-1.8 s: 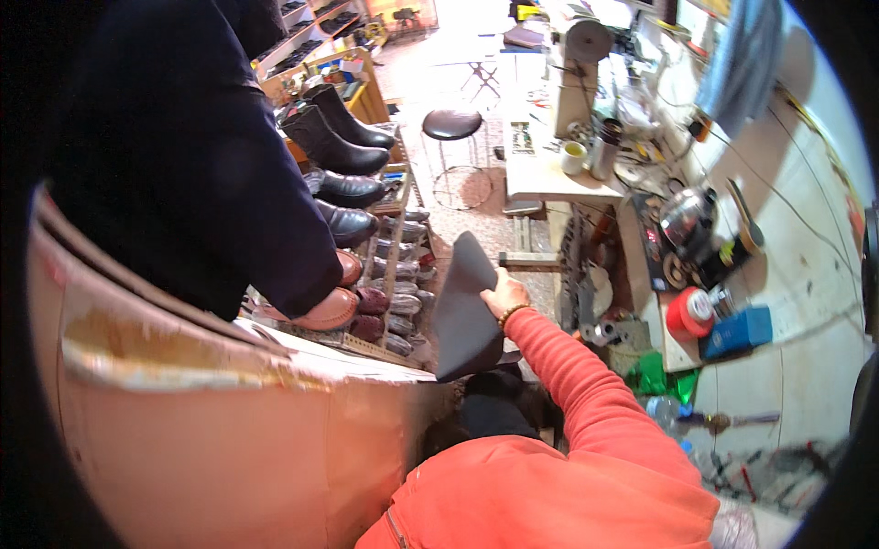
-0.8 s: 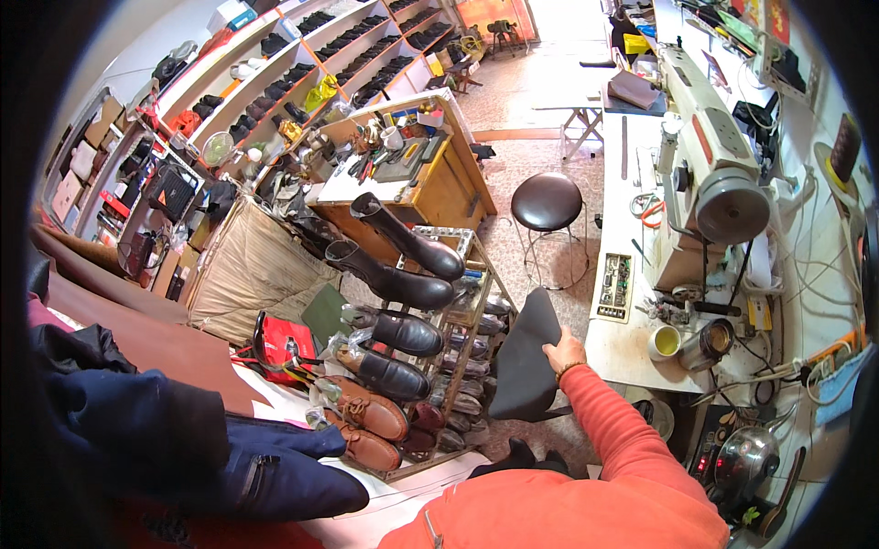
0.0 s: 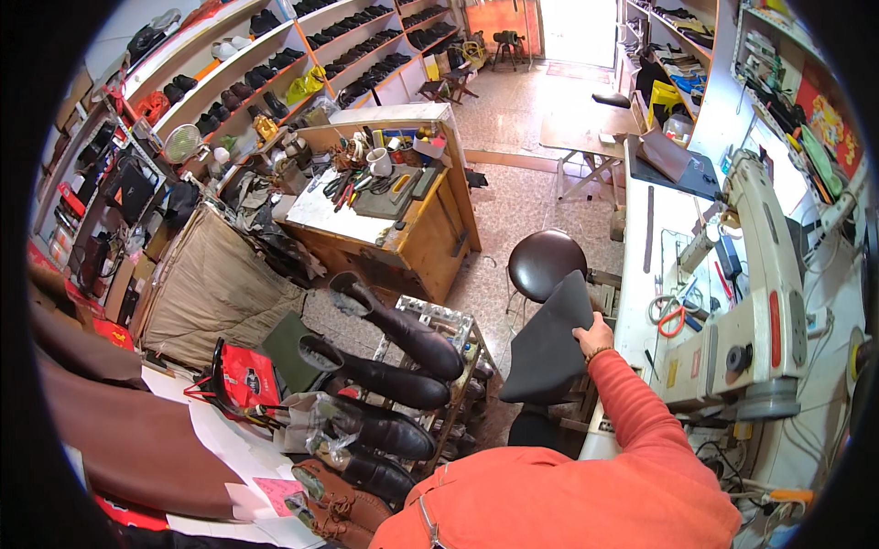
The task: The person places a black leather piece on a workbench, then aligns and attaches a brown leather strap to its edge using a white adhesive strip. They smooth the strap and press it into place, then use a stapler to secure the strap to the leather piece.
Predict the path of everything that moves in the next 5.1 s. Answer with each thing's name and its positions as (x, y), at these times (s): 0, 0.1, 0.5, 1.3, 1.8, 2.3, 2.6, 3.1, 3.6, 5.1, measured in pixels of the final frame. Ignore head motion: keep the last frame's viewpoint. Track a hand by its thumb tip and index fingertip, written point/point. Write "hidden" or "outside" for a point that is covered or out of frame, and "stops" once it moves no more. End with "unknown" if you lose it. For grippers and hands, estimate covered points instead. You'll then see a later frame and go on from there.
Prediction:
black leather sheet: (549, 343) (548, 329) (561, 274) (614, 208) (616, 172) (578, 160) (581, 169) (560, 138) (544, 113) (588, 115)
left hand: (411, 473)/(402, 457) (417, 454)/(408, 440) (433, 382)/(424, 373) (520, 241)/(514, 238) (547, 204)/(546, 198) (566, 144)/(570, 110) (574, 150)/(581, 139) (559, 102)/(556, 96) (550, 69)/(547, 60) (607, 150)/(606, 147)
right hand: (574, 329)/(588, 317) (576, 312)/(588, 302) (588, 254)/(600, 244) (643, 201)/(649, 198) (644, 174)/(652, 174) (596, 162)/(598, 149) (600, 167)/(606, 151) (622, 213)/(626, 197) (625, 209)/(626, 198) (622, 227)/(623, 216)

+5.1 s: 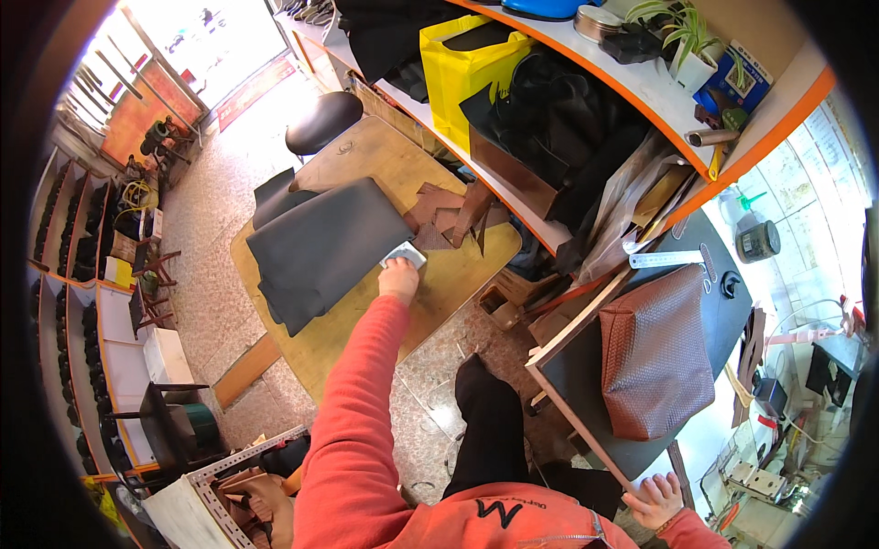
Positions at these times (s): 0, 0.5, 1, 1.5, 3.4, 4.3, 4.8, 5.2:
small white box with handwriting: (404, 255) (474, 376) (622, 529) (645, 522) (655, 511) (655, 517) stops
left hand: (413, 274)/(404, 266) (442, 400)/(446, 397) (592, 544)/outside unknown
right hand: (635, 507)/(628, 499) (629, 503)/(625, 492) (625, 542)/(631, 521) (648, 540)/(653, 518) (661, 524)/(663, 504) (656, 524)/(662, 501) (654, 522)/(658, 500) (664, 521)/(657, 500)

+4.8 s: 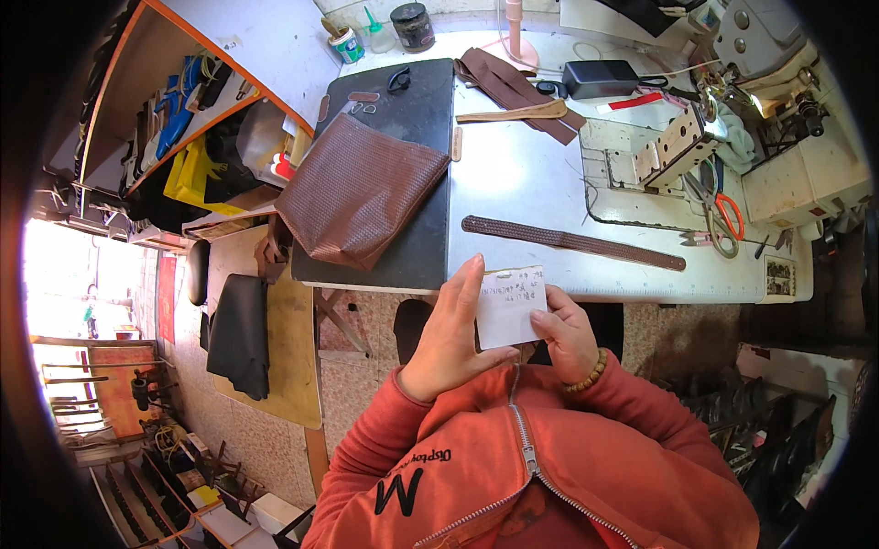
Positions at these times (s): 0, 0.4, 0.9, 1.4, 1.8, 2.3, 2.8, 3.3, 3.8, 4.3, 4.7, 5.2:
black leather sheet: (239, 334) (239, 334) (239, 334) (239, 334) (239, 334) (239, 334) (239, 334) (239, 334) (239, 334) (244, 333) (239, 335) (93, 354)
small white box with handwriting: (511, 307) (516, 309) (514, 305) (475, 313) (521, 311) (753, 134) hidden hidden hidden hidden hidden hidden
brown woven leather bag: (360, 189) (360, 189) (360, 189) (360, 189) (360, 189) (360, 189) (360, 189) (360, 189) (360, 189) (360, 189) (366, 174) (451, 100)
left hand: (508, 354)/(476, 257) (515, 355)/(478, 258) (532, 361)/(490, 263) (418, 280)/(484, 262) (481, 284)/(526, 271) (521, 304)/(525, 274) (482, 294)/(485, 284) (319, 334)/(319, 328) (294, 343)/(296, 348) (256, 349)/(275, 343) (246, 344)/(248, 340) (89, 377)/(85, 376)
right hand: (534, 309)/(520, 283) (549, 298)/(515, 284) (527, 320)/(504, 278) (485, 372)/(501, 289) (527, 343)/(534, 296) (759, 134)/(755, 128) (749, 184)/(748, 168) (573, 263)/(564, 247) (528, 254)/(519, 242) (440, 209)/(444, 206) (420, 167)/(426, 166) (504, 156)/(506, 123)

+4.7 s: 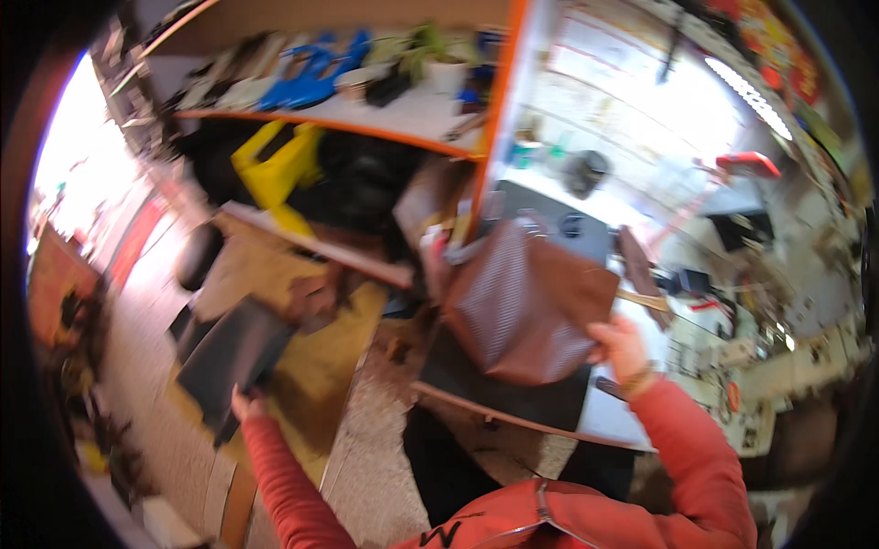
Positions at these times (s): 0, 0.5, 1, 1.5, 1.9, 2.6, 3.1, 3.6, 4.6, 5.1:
black leather sheet: (231, 362) hidden (639, 456) (655, 490) (642, 495) (590, 534) (574, 497) (600, 508) (590, 485) (572, 486)
brown woven leather bag: (526, 302) (609, 270) stops
right hand: (594, 327)/(593, 325) (653, 342)/(659, 317) (676, 533)/(662, 468) (667, 506)/(660, 499) (666, 494)/(680, 485) (602, 478)/(609, 456) (652, 518)/(657, 518) (654, 518)/(665, 504) (619, 461)/(623, 448) (614, 422)/(627, 407)

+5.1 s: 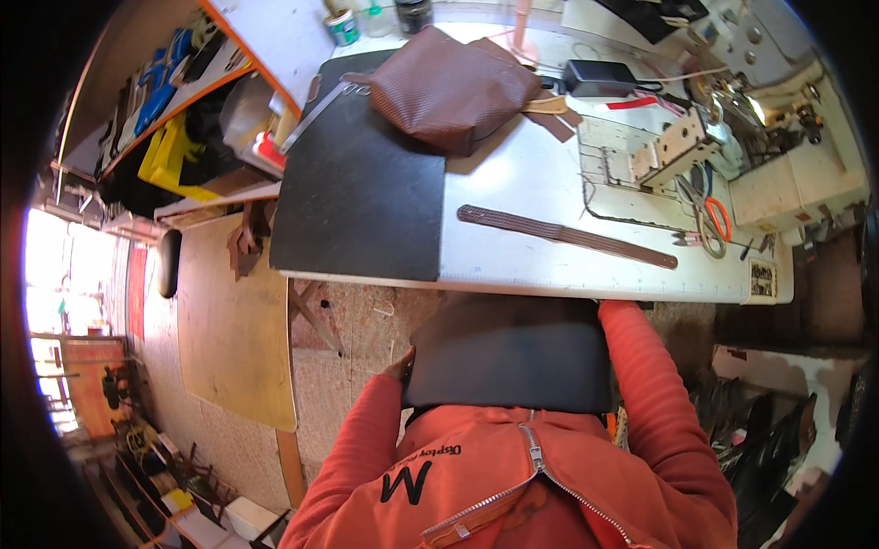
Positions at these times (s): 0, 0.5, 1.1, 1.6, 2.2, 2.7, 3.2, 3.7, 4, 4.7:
black leather sheet: (505, 357) (467, 371) (452, 278) (427, 265) (490, 251) (495, 241) (530, 236) (498, 241) stops
left hand: (414, 346)/(422, 365) (326, 360)/(326, 341) (251, 297)/(237, 271) (259, 212)/(256, 199) (236, 209)/(226, 193) (223, 201)/(213, 193) (271, 193)/(252, 167) (436, 279)/(437, 258) (565, 263)/(571, 249) (555, 257)/(563, 245)
right hand: (576, 271)/(592, 251) (600, 323)/(600, 310) (621, 236)/(639, 229) (644, 226)/(656, 222) (685, 225)/(691, 226) (684, 229)/(679, 222) (686, 265)/(705, 246) (665, 276)/(669, 281) (653, 259)/(661, 255) (564, 358)/(563, 346)

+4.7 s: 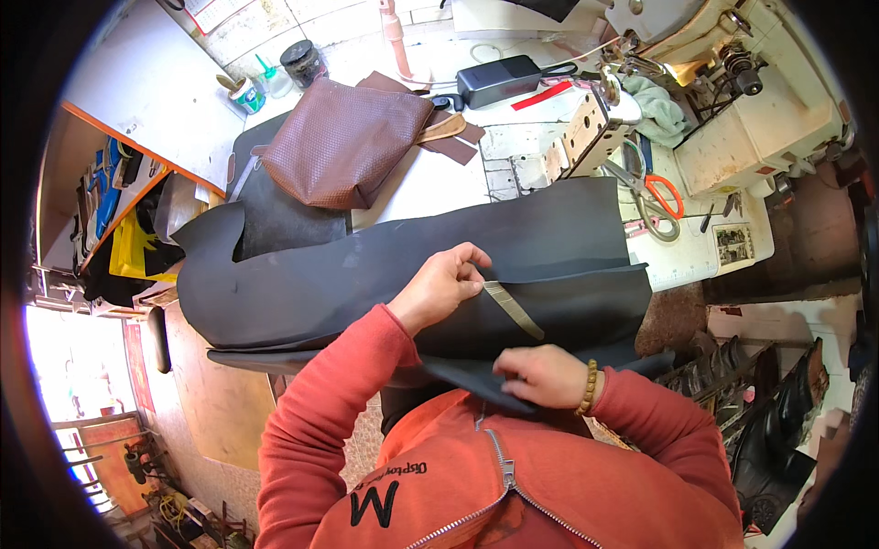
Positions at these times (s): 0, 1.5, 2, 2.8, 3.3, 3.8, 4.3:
left hand: (478, 286)/(486, 272) (494, 322)/(496, 328) (491, 322)/(494, 324) (491, 315)/(493, 318) (488, 311)/(492, 315) (477, 303)/(477, 295) (478, 307)/(479, 303)
right hand: (503, 386)/(501, 374) (506, 326)/(504, 315) (504, 320)/(502, 308) (505, 319)/(501, 304) (506, 297)/(504, 298) (505, 289)/(507, 293) (494, 306)/(488, 310)

